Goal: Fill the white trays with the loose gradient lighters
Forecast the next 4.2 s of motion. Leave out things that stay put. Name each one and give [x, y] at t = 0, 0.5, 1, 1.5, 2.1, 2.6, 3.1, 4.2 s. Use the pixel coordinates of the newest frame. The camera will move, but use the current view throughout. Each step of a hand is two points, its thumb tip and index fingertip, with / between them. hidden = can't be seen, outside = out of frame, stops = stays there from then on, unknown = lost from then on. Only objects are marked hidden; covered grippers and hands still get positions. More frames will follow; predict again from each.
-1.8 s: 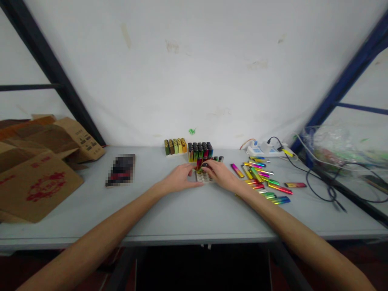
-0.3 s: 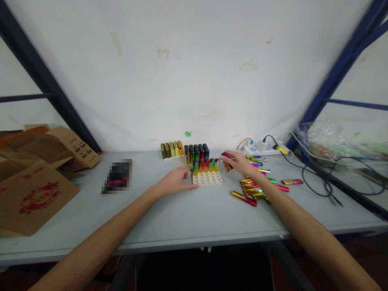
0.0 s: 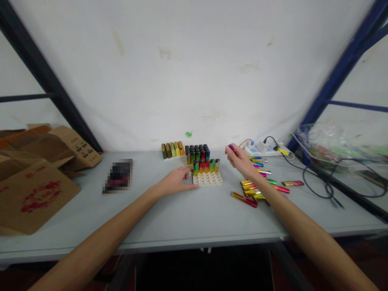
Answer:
purple-gold gradient lighter: [232, 150] [223, 163] [207, 167] [202, 168] stops
yellow-gold gradient lighter: [244, 173] [244, 173] [244, 173] [244, 173] [244, 173] [243, 170] [231, 165] [221, 161]
right hand: [226, 148]/[227, 156] [216, 162]/[222, 170] [206, 169]/[207, 172] [203, 172]/[205, 172] [205, 165]/[212, 170] [240, 172]/[244, 167] [232, 168]/[234, 168] [220, 153]/[223, 167]

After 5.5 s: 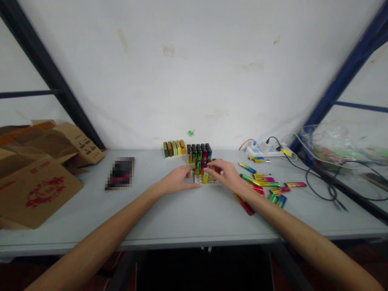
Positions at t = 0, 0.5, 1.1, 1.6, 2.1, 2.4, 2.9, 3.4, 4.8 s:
yellow-gold gradient lighter: [206, 174] [205, 170] [210, 167] stops
blue-gold gradient lighter: [247, 168] [247, 168] [247, 168] [247, 168] [244, 165] [239, 162] [235, 152] [222, 160] [218, 167]
right hand: [205, 170]/[206, 169] [205, 169]/[204, 169] [212, 163]/[212, 163] [208, 167]/[212, 167] [240, 164]/[243, 161] [236, 161]/[236, 161] [226, 151]/[227, 148] [216, 161]/[216, 171] [214, 159]/[218, 173]

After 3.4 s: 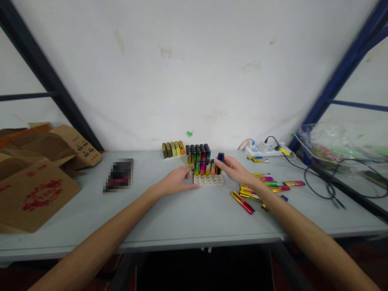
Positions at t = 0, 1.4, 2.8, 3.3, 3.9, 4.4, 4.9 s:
blue-gold gradient lighter: [220, 161] [217, 167] stops
purple-gold gradient lighter: hidden hidden hidden [227, 167] [239, 147] [225, 159] [224, 164]
right hand: [215, 161]/[215, 171] [213, 160]/[217, 173] [211, 166]/[221, 169] [222, 169]/[226, 169] [231, 144]/[233, 145] [220, 157]/[222, 170] [214, 161]/[224, 171]

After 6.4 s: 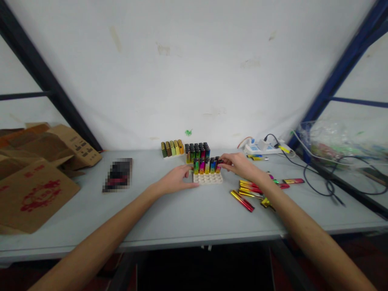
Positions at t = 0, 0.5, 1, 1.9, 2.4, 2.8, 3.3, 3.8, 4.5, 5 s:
green-gold gradient lighter: hidden [242, 175] [227, 156] [222, 163] [206, 172] [199, 169] stops
red-gold gradient lighter: hidden hidden hidden hidden hidden hidden hidden hidden [251, 185] [235, 170]
red-gold gradient lighter: hidden hidden hidden hidden hidden hidden hidden hidden [252, 193] [234, 173]
green-gold gradient lighter: hidden hidden hidden hidden hidden hidden hidden hidden [269, 200] [247, 183]
blue-gold gradient lighter: hidden hidden hidden [280, 199] [280, 199] [280, 199] [280, 199] [280, 199] [275, 204] [254, 186]
right hand: [219, 165]/[219, 164] [242, 177]/[244, 174] [224, 159]/[225, 154] [212, 161]/[220, 169] [206, 167]/[207, 170] [203, 169]/[202, 171] [201, 168]/[202, 171] [202, 169]/[209, 175] [274, 201]/[266, 180] [252, 176]/[248, 165]

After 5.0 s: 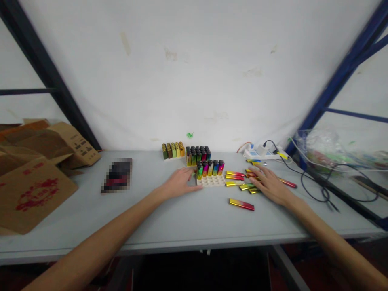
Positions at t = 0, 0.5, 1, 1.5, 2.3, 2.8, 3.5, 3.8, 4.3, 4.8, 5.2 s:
red-gold gradient lighter: [289, 184] [289, 184] [284, 183] [280, 183] [225, 160] [224, 162] [226, 169] [220, 171] [209, 173] stops
right hand: [252, 181]/[248, 170] [254, 166]/[249, 165] [265, 163]/[262, 167] [278, 184]/[274, 183] [221, 159]/[222, 159] [221, 159]/[222, 167] [221, 161]/[225, 173] [217, 162]/[217, 173] [211, 171]/[210, 172] stops

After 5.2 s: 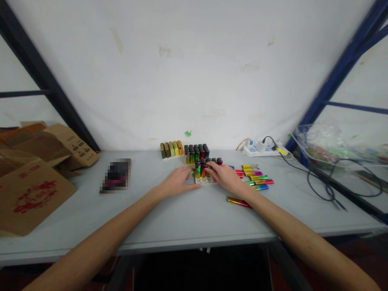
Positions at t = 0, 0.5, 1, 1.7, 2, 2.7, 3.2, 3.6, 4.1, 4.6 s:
red-gold gradient lighter: [239, 171] [239, 171] [232, 170] [232, 155] [222, 162] [222, 167] [213, 168] [211, 169] stops
right hand: [206, 170]/[206, 169] [226, 162]/[231, 167] [225, 158]/[230, 166] [228, 151]/[227, 156] [216, 160]/[221, 169] [213, 164]/[221, 176] [212, 164]/[213, 173] [210, 168]/[213, 172] [208, 171]/[214, 174] [225, 157]/[229, 166]

